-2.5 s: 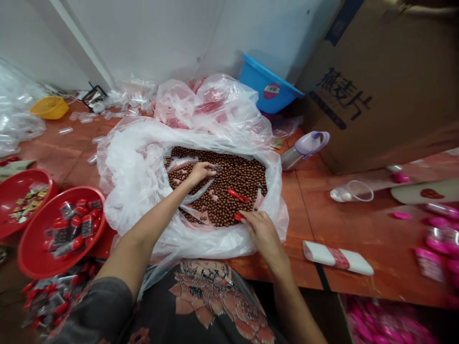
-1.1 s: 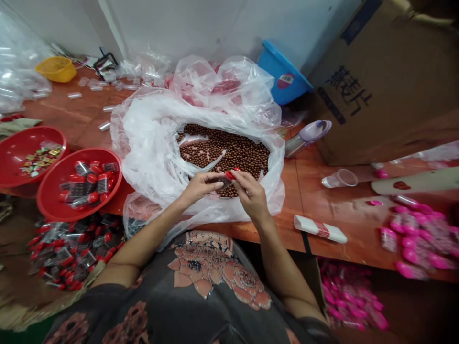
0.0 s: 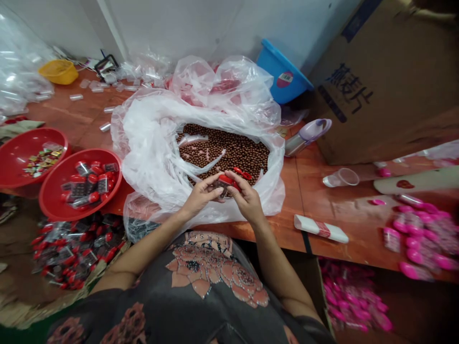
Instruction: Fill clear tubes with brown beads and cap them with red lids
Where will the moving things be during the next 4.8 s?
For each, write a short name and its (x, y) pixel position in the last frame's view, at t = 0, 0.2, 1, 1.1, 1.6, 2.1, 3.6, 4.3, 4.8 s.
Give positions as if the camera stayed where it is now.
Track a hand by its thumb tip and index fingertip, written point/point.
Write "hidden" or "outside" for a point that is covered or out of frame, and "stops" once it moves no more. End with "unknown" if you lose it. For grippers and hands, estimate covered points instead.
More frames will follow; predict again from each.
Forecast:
clear plastic tube: (218, 186) (217, 185) (215, 192) (213, 190) (206, 186) (214, 190) (213, 194) (203, 193) (203, 193)
red lid with strap: (227, 180) (226, 177) (222, 182) (221, 181) (215, 177) hidden (217, 183) (205, 182) (203, 182)
left hand: (225, 190)/(226, 172) (224, 187)/(224, 171) (217, 182)/(224, 176) (216, 179)/(222, 174) (208, 173)/(214, 170) (219, 181)/(223, 173) (213, 168)/(229, 176) (201, 172)/(211, 172) (200, 167)/(211, 169)
right hand: (229, 187)/(227, 173) (238, 182)/(237, 177) (235, 186)/(226, 184) (241, 179)/(230, 171) (230, 178)/(226, 178) (218, 187)/(211, 177) (210, 198)/(216, 178) (201, 200)/(204, 179) (196, 199)/(205, 185)

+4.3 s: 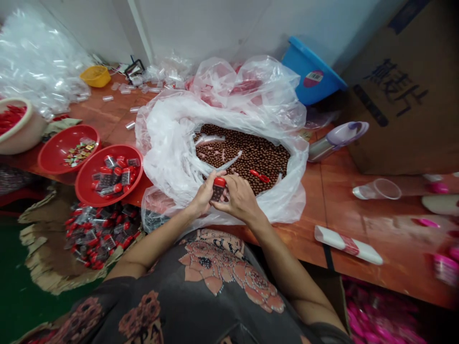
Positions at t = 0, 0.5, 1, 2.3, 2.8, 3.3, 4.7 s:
red lid with strap: (260, 176) (260, 176) (260, 176) (283, 181) (260, 187) (273, 178) (260, 180)
clear plastic tube: hidden hidden hidden hidden (234, 174) (249, 164) (233, 183)
right hand: (215, 199)/(220, 179) (211, 198)/(220, 184) (234, 191)/(235, 174) (268, 184)/(270, 183) (258, 197)/(254, 190) (266, 192)/(264, 180) (258, 184)/(253, 178)

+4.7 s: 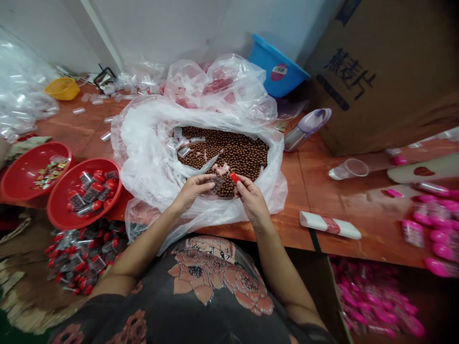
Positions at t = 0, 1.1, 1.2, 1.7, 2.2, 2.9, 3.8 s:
red lid with strap: (235, 178) (219, 181) (218, 181) (218, 191) (213, 185) (206, 187) hidden
clear plastic tube: (214, 183) (214, 188) (214, 189) (211, 199) (211, 194) (206, 198) hidden
left hand: (216, 185)/(218, 176) (215, 191)/(218, 180) (214, 191)/(218, 180) (213, 185)/(221, 185) (210, 180)/(219, 181) (202, 177)/(216, 176) (181, 149)/(187, 147)
right hand: (237, 182)/(233, 176) (226, 191)/(220, 179) (225, 193)/(218, 183) (221, 197)/(220, 188) (210, 201)/(214, 176) (201, 204)/(205, 182) (219, 178)/(212, 167)

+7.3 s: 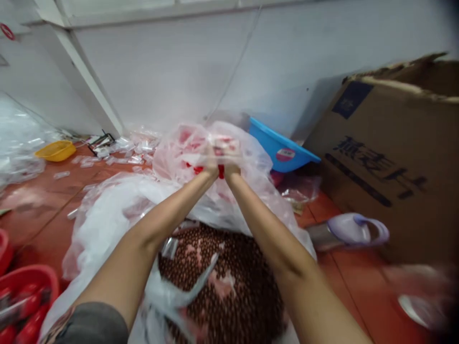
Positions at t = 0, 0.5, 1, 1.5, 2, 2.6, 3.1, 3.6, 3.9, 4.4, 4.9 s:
bunch of red lids: (221, 161) (230, 267) (213, 267) stops
clear plastic tube: hidden hidden hidden (172, 247) outside (167, 339) outside (179, 335) (178, 331) (197, 311) (212, 296)
red lid with strap: hidden hidden hidden hidden hidden hidden hidden hidden hidden (246, 329) (233, 338)
white plastic bag of brown beads: (194, 272) (194, 272) (194, 272) (195, 294) (187, 304) (166, 315) outside stops
right hand: (217, 136)/(212, 141) (233, 258)/(227, 244) (268, 284)/(259, 259) outside outside outside outside outside (209, 304)/(199, 288) (247, 329)/(248, 302) outside/(236, 320)

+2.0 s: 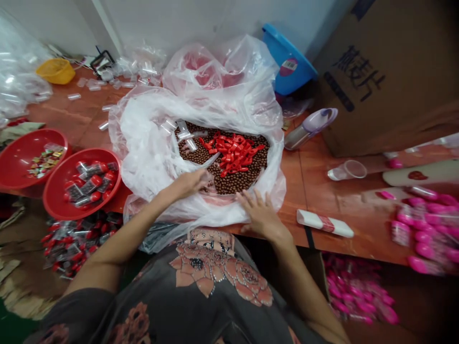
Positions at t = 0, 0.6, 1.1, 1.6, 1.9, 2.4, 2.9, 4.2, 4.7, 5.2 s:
clear plastic tube: (207, 180) (197, 157) (203, 192) (199, 176) (198, 175) (208, 172) (217, 168) (216, 182) (215, 183) (203, 182)
red lid with strap: hidden hidden hidden hidden hidden (237, 174) (229, 180) (222, 169) (216, 173) (206, 174)
white plastic bag of brown beads: (204, 161) (193, 151) (199, 158) stops
left hand: (206, 181)/(209, 175) (200, 164)/(199, 160) (204, 197)/(200, 197) (202, 177)/(203, 170) (197, 177)/(197, 169) (208, 174)/(209, 175) (221, 170)/(223, 165) (220, 187)/(223, 179) (219, 187)/(220, 179) (212, 184)/(212, 177)
right hand: (239, 222)/(236, 192) (262, 155)/(255, 154) (257, 220)/(240, 204) (230, 200)/(222, 205) (216, 166)/(209, 162) (238, 170)/(239, 164) (233, 183)/(231, 175) (226, 179)/(224, 169) (223, 183)/(219, 170) (226, 175)/(225, 163)

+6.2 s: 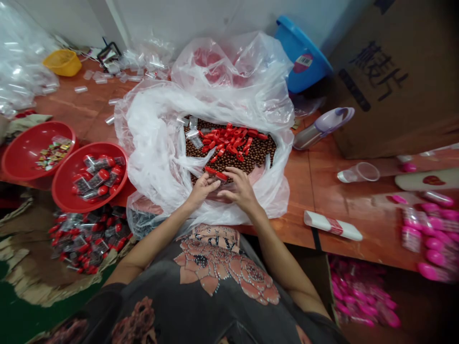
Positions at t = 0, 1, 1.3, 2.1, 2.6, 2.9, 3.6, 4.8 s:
clear plastic tube: (213, 182) (216, 196) (214, 199) hidden hidden hidden hidden hidden
red lid with strap: (216, 173) (216, 185) (214, 189) hidden hidden hidden hidden hidden
clear plastic tube: hidden hidden hidden hidden hidden hidden (220, 166) (231, 167)
red lid with strap: hidden hidden hidden hidden hidden (225, 152) (251, 165) (256, 166)
left hand: (222, 182)/(220, 173) (216, 174)/(221, 188) (217, 178)/(225, 183) (96, 146)/(102, 146) (200, 139)/(199, 139) unknown
right hand: (219, 189)/(221, 173) (211, 201)/(215, 177) (210, 205)/(212, 183) (223, 187)/(223, 170) (222, 160)/(216, 153) (228, 153)/(227, 150) (250, 167)/(248, 164) (253, 171)/(256, 160)

